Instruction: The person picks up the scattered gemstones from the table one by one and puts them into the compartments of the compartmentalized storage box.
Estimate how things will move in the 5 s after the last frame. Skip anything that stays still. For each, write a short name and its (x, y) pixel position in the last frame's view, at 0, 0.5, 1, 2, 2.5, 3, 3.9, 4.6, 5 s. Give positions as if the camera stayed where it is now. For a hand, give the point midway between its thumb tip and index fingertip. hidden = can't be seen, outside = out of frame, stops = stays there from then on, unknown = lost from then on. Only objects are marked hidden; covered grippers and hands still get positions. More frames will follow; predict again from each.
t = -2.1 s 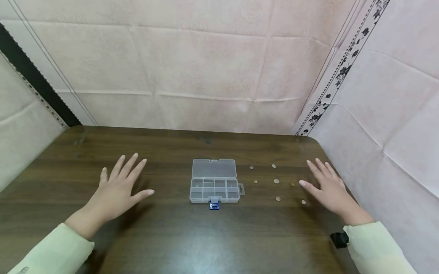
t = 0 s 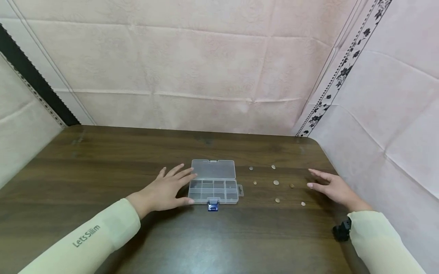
small dark gemstone: (309, 189) (309, 189) (309, 189) (308, 182) (304, 175) (293, 170) (270, 167) (251, 171) (241, 174)
right hand: (306, 177) (306, 182) (306, 185) (306, 182) (303, 174) (292, 169) (269, 166) (249, 171) (240, 175)

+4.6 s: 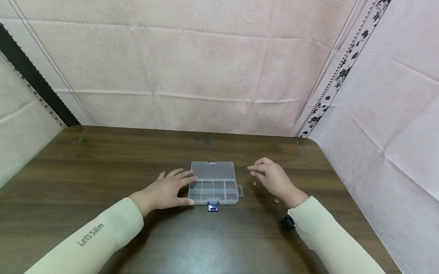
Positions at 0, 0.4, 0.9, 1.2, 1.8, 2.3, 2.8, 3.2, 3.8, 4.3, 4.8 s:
small dark gemstone: (250, 171) (241, 175) (232, 181) (229, 183) (229, 184) hidden hidden hidden hidden hidden hidden
right hand: (248, 171) (239, 175) (230, 182) (228, 184) (226, 184) (223, 176) (230, 176) (243, 177) (267, 176) (282, 176) (292, 177)

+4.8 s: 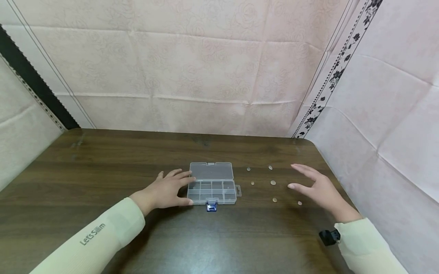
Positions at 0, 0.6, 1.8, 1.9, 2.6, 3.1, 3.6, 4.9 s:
small white gemstone: (300, 203) (300, 203) (300, 203) (300, 203) (300, 203) (300, 203) (299, 201) (276, 181)
right hand: (289, 175) (293, 181) (293, 198) (294, 198) (295, 203) (294, 203) (292, 199) (274, 181)

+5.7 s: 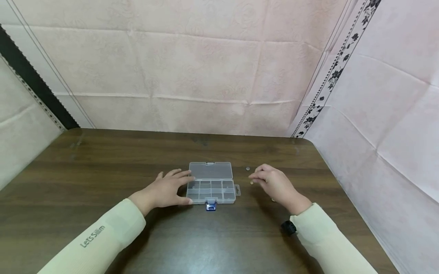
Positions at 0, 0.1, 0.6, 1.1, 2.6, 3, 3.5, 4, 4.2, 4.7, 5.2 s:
small white gemstone: (252, 180) (249, 179) (235, 180) (225, 181) hidden hidden (221, 190) stops
right hand: (250, 180) (247, 180) (234, 181) (222, 182) (209, 181) (212, 176) (226, 172) (240, 168) (247, 166) (261, 162) (273, 164)

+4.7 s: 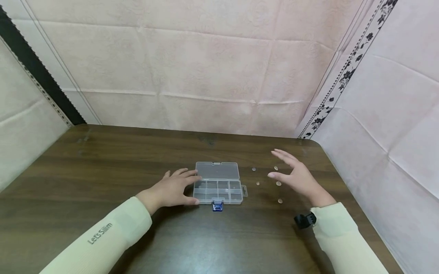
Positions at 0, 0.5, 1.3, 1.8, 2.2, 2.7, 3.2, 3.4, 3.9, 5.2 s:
small amber gemstone: (295, 187) (295, 187) (295, 187) (295, 187) (295, 187) (295, 187) (295, 187) (295, 187) (293, 185) (284, 175)
right hand: (268, 163) (280, 165) (289, 171) (289, 178) (288, 180) (289, 184) (289, 186) (289, 187) (290, 185) (282, 175)

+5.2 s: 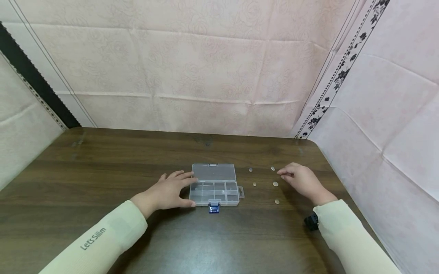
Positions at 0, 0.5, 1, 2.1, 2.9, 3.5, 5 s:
small amber gemstone: (281, 175) (274, 173) (265, 171) (234, 177) (213, 183) (209, 185) hidden
right hand: (279, 175) (273, 172) (263, 171) (231, 177) (210, 184) (207, 186) (208, 178)

